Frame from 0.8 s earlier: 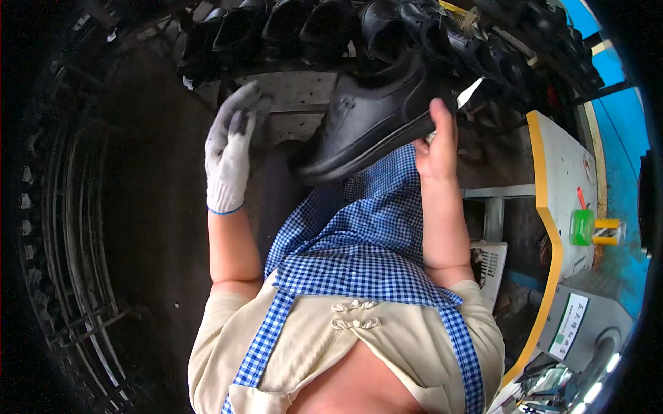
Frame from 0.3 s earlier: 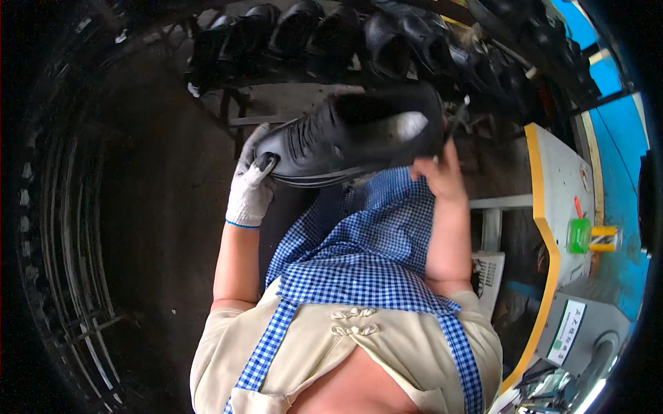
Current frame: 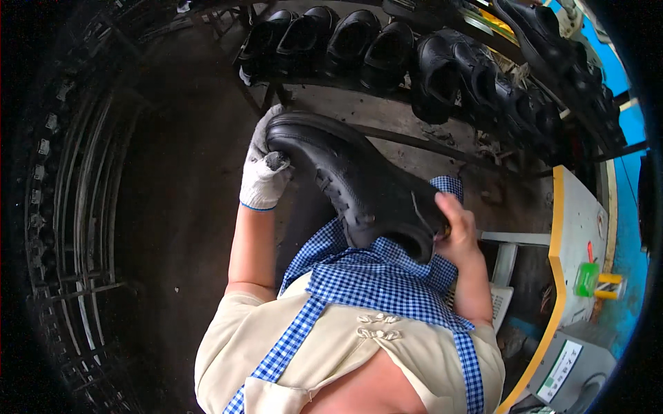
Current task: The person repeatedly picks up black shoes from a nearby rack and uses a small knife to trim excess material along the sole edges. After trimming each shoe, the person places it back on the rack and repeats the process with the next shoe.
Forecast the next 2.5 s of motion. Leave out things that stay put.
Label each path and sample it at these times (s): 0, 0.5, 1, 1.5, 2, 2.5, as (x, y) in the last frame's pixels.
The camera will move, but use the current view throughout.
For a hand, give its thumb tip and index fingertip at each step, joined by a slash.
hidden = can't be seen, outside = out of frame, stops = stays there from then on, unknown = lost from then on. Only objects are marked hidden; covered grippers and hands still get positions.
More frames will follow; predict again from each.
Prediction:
black leather shoe: (352, 184) (301, 109) hidden hidden hidden hidden
small trimming knife: (468, 156) (423, 165) (372, 175) (534, 177) (609, 185) hidden
left hand: (285, 155)/(281, 106) (310, 175)/(309, 136) unknown
right hand: (419, 231)/(436, 196) (351, 207)/(365, 157) (365, 205)/(381, 156) (428, 190)/(432, 171) (608, 171)/(604, 159) (610, 148)/(607, 145)

